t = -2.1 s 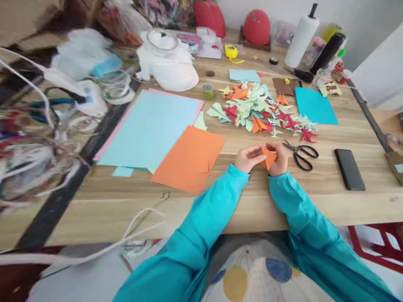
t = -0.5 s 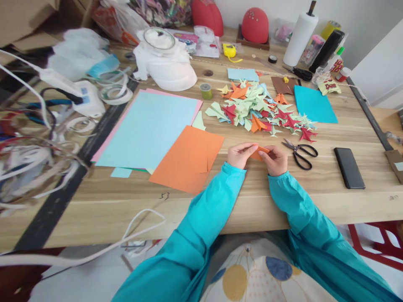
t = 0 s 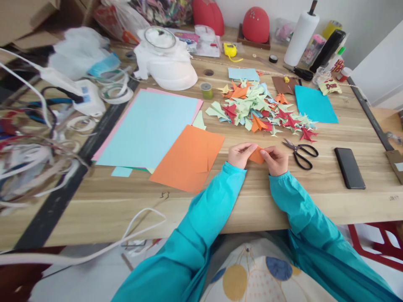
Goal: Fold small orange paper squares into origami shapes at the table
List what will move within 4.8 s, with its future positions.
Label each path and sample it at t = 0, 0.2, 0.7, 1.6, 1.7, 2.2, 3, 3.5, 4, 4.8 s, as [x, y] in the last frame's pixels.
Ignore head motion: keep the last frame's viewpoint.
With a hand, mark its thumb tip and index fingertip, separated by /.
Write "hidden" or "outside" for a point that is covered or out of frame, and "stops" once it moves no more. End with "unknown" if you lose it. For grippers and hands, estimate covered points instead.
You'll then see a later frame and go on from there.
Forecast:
small folded orange paper: [257, 156] [258, 156] [257, 160] [260, 150] [260, 150] [263, 153] [269, 155] [266, 157] [263, 162] [261, 152]
left hand: [257, 146]/[256, 145] [258, 146]/[257, 145] [262, 148]/[259, 148] [265, 153]/[261, 148] [267, 154]/[262, 152] [267, 158]/[263, 158] [271, 160]/[267, 151] [264, 151]/[263, 152] [264, 152]/[260, 156] [258, 145]/[254, 151]
right hand: [260, 152]/[261, 153] [264, 150]/[263, 155] [260, 152]/[261, 153] [265, 147]/[266, 150] [266, 147]/[267, 149] [267, 147]/[266, 148] [273, 143]/[274, 148] [269, 145]/[269, 149] [263, 149]/[264, 151] [269, 145]/[265, 144]

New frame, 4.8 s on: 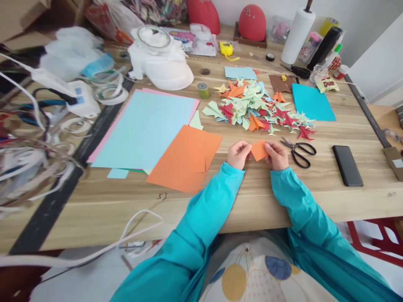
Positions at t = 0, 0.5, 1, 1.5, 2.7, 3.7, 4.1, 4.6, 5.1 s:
left hand: [255, 144]/[251, 150] [264, 153]/[258, 138] [263, 158]/[258, 145] [259, 158]/[254, 144] [257, 154]/[254, 152] [257, 151]/[252, 153] [257, 152]/[253, 155] [258, 154]/[253, 157] [259, 157]/[254, 159]
right hand: [266, 144]/[262, 143] [266, 143]/[264, 141] [267, 146]/[264, 137] [265, 148]/[261, 140] [258, 154]/[256, 151] [258, 155]/[258, 150] [260, 152]/[261, 151] stops

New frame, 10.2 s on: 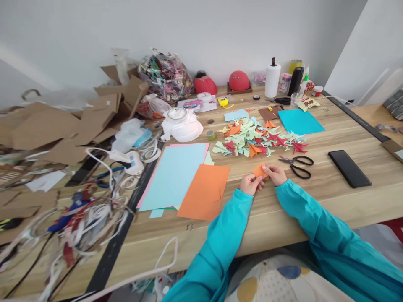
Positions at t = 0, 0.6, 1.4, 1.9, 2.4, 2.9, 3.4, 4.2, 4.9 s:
left hand: [265, 176]/[263, 183] [264, 176]/[262, 182] [264, 176]/[263, 183] [265, 177]/[263, 182] [265, 178]/[263, 182] [265, 177]/[263, 181] [265, 176]/[262, 182] [264, 175]/[261, 181] [256, 171]/[253, 175]
right hand: [262, 167]/[266, 174] [261, 171]/[265, 175] [260, 172]/[267, 177] [261, 170]/[266, 178] [260, 173]/[261, 183] [263, 169]/[263, 178] [261, 173]/[264, 181] [264, 166]/[266, 177] [258, 180]/[260, 185]

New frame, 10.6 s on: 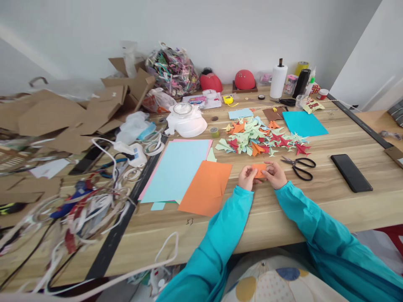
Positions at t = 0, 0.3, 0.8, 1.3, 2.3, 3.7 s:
right hand: [261, 171]/[264, 163] [261, 171]/[264, 163] [261, 171]/[263, 163] [263, 170]/[264, 161] [261, 177]/[259, 177] [259, 177]/[261, 174]

